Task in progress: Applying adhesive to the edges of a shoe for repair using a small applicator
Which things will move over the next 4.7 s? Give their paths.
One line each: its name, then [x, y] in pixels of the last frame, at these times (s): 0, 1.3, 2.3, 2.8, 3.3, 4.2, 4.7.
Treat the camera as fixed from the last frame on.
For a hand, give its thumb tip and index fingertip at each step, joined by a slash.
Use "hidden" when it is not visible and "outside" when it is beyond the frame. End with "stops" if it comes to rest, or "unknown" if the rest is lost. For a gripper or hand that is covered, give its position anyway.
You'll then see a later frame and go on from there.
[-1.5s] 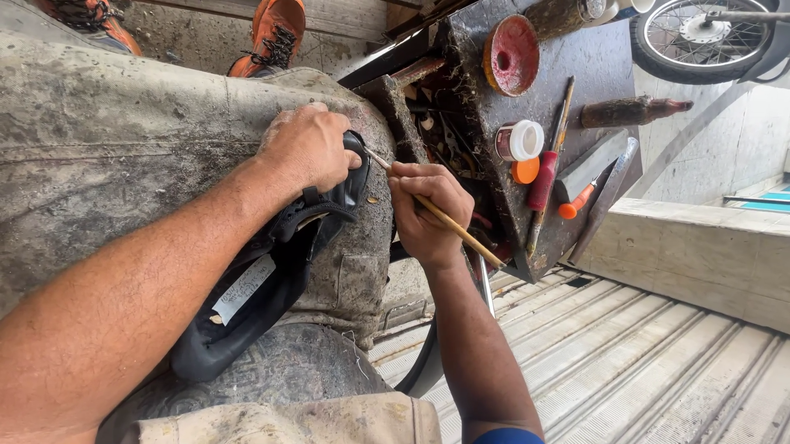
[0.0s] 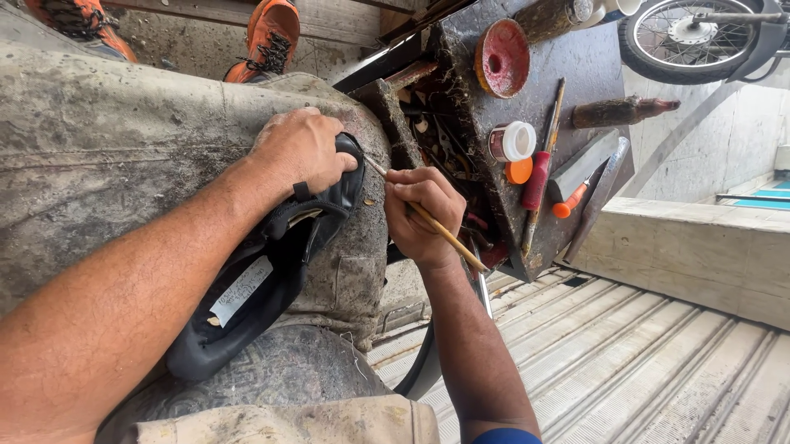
thin wooden-handled glue brush: [426, 215] [443, 206] [428, 211] [427, 210] [419, 209] [444, 194] [555, 244]
left hand: [354, 158]/[337, 135] [355, 162]/[335, 143] [354, 161]/[336, 140] [354, 162]/[335, 141] [354, 164]/[336, 143] [356, 163]/[336, 142] [371, 181]/[367, 133]
right hand: [386, 178]/[391, 192] [397, 178]/[407, 185] [384, 175]/[391, 187] [386, 179]/[391, 192] [381, 174]/[386, 186] [396, 171]/[403, 177] [514, 218]/[526, 230]

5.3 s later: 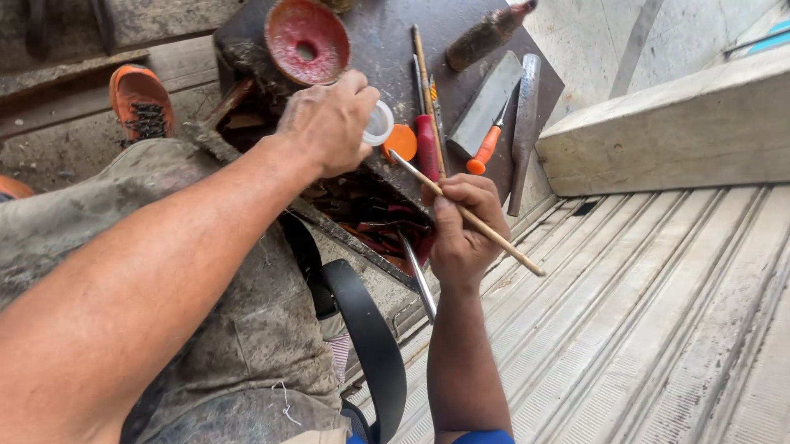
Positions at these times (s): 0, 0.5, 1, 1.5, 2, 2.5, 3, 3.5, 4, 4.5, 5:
black shoe: [154, 388] [154, 388] [154, 388] [154, 388] [154, 388] [154, 388] [135, 350] [155, 345] [159, 342] [157, 345] [169, 341]
thin wooden-handled glue brush: [467, 215] [428, 179] [426, 178] [422, 185] [452, 164] [438, 221] [317, 266] [286, 247] [260, 324] [296, 305] [253, 308]
small white-rimmed glue jar: [373, 123] [375, 148] [375, 144] [375, 142] [368, 131] stops
left hand: [371, 153]/[369, 107] [366, 149]/[389, 134] [374, 150]/[391, 128] [375, 147]/[391, 127] [353, 153]/[376, 103] [244, 166]/[255, 87] [201, 242]/[166, 183] [209, 229]/[176, 200] [211, 229]/[179, 198] [212, 276]/[169, 209] [210, 269]/[173, 210]
right hand: [440, 197]/[443, 197] [401, 162]/[404, 169] [397, 159]/[402, 164] [401, 159]/[400, 163] [427, 152]/[438, 156] [445, 221]/[448, 220] [278, 261]/[287, 266] [250, 243]/[256, 246] [235, 307]/[229, 318] [262, 285]/[261, 305] [221, 292]/[222, 309]

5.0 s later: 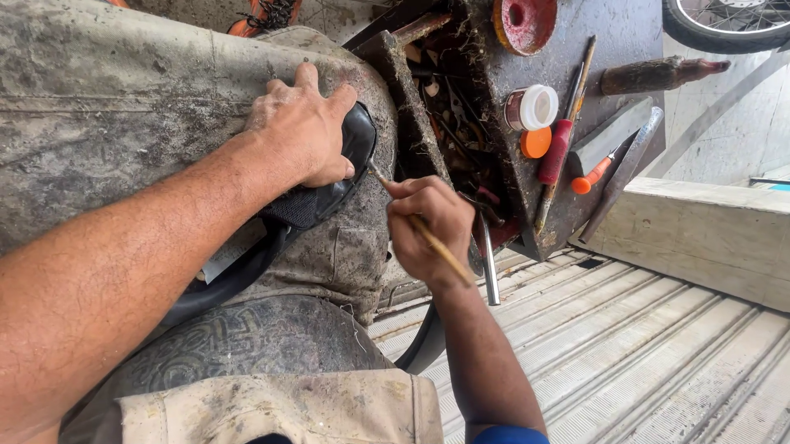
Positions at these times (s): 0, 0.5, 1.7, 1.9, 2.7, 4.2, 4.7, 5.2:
black shoe: [278, 222] [278, 219] [274, 222] [273, 221] [272, 221] [276, 220] [277, 220] [263, 235]
thin wooden-handled glue brush: [420, 224] [429, 206] [452, 167] [455, 162] [445, 175] [439, 226] [413, 233] [610, 267]
left hand: [353, 174]/[340, 107] [351, 176]/[339, 109] [348, 178]/[341, 106] [347, 178]/[341, 106] [349, 180]/[343, 106] [350, 178]/[344, 106] [349, 175]/[345, 102] [466, 173]/[501, 67]
right hand: [393, 199]/[395, 213] [397, 188]/[398, 201] [408, 152]/[422, 157] [413, 148]/[429, 153] [409, 152]/[418, 167] [404, 201]/[409, 219] [391, 201]/[398, 219] [591, 246]/[599, 253]

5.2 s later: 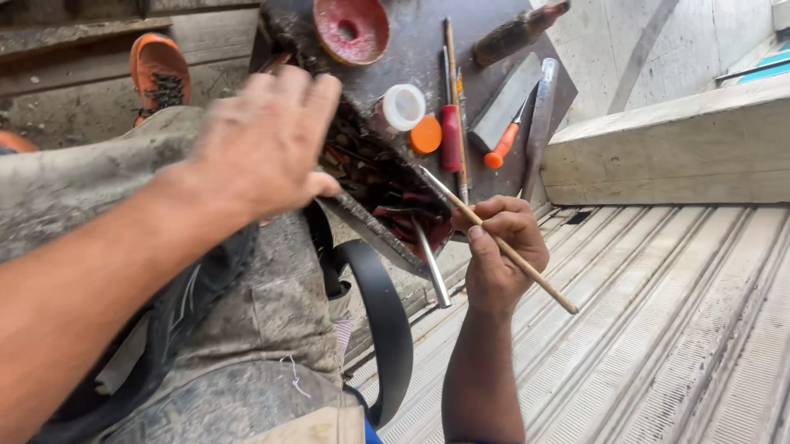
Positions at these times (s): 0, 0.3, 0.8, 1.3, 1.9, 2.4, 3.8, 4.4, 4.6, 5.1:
black shoe: [167, 318] [167, 318] [167, 318] [167, 318] [167, 318] [167, 318] [167, 318] [173, 305] [181, 298] [197, 297]
thin wooden-handled glue brush: [497, 239] [487, 200] [455, 161] [459, 148] [443, 179] [442, 172] [489, 222] [347, 271] [320, 264] [286, 283]
small white-rimmed glue jar: [399, 109] [405, 106] [406, 119] [409, 126] [406, 123] [403, 116] [396, 103] stops
left hand: [336, 193]/[323, 83] [398, 133]/[401, 91] [410, 124]/[424, 105] [400, 123]/[424, 114] [406, 126]/[415, 111] [401, 122]/[414, 100] [308, 138]/[321, 79] [240, 234]/[189, 162] [241, 230]/[190, 163] [242, 227]/[201, 162]
right hand: [473, 225]/[482, 229] [468, 180]/[476, 189] [434, 135]/[435, 140] [445, 144]/[441, 149] [427, 149]/[430, 162] [432, 149]/[432, 159] [492, 236]/[497, 221] [318, 267]/[327, 270] [294, 257]/[299, 262] [265, 274]/[261, 283]

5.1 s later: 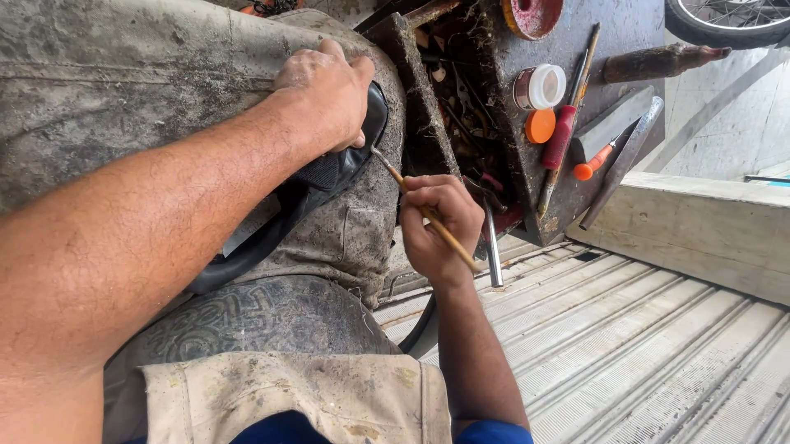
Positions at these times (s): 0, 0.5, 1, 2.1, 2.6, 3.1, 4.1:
black shoe: [294, 197] [294, 190] [299, 195] [309, 203] [312, 201] [308, 200] [304, 200]
thin wooden-handled glue brush: [426, 211] [410, 263] [460, 218] [431, 177] [441, 120] [430, 187] [444, 151]
left hand: [366, 148]/[351, 73] [360, 151]/[346, 71] [334, 171]/[345, 67] [338, 177]/[350, 67] [333, 170]/[350, 70] [342, 179]/[348, 67] [340, 177]/[344, 70]
right hand: [407, 196]/[405, 202] [391, 249]/[388, 262] [428, 201]/[442, 207] [395, 177]/[412, 173] [414, 128]/[440, 111] [392, 180]/[399, 185] [413, 141]/[423, 138]

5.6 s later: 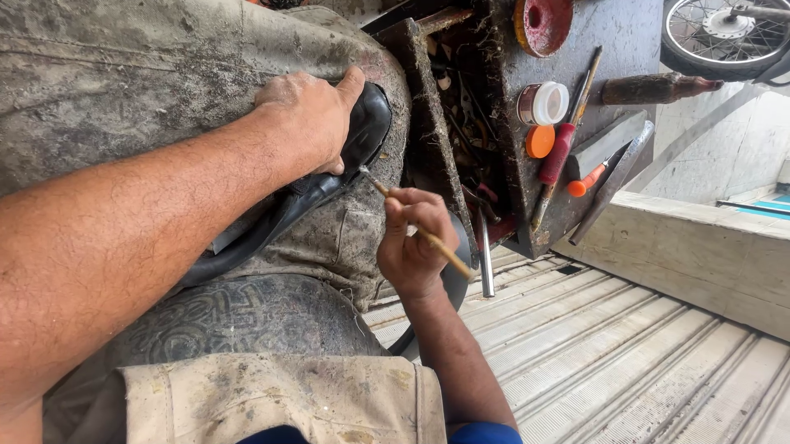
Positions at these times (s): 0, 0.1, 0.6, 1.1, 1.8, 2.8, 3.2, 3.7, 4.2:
black shoe: [296, 200] [297, 201] [292, 195] [241, 202] [259, 171] [235, 179] [229, 196] [221, 193] [237, 198]
thin wooden-handled glue brush: [417, 223] [400, 238] [444, 152] [437, 149] [364, 142] [340, 183] [336, 161] [317, 175] [381, 162]
left hand: [342, 179]/[353, 70] [341, 178]/[353, 69] [343, 164]/[346, 70] [318, 161]/outside [297, 164]/outside [308, 133]/outside [319, 121]/outside [322, 121]/outside [327, 104]/outside
right hand: [391, 202]/[402, 215] [377, 212]/[385, 226] [419, 133]/[419, 144] [409, 136]/[399, 110] [305, 170]/[322, 112] [315, 167]/[333, 113] [296, 138]/[330, 76] [308, 123]/[330, 101] [340, 162]/[323, 97]

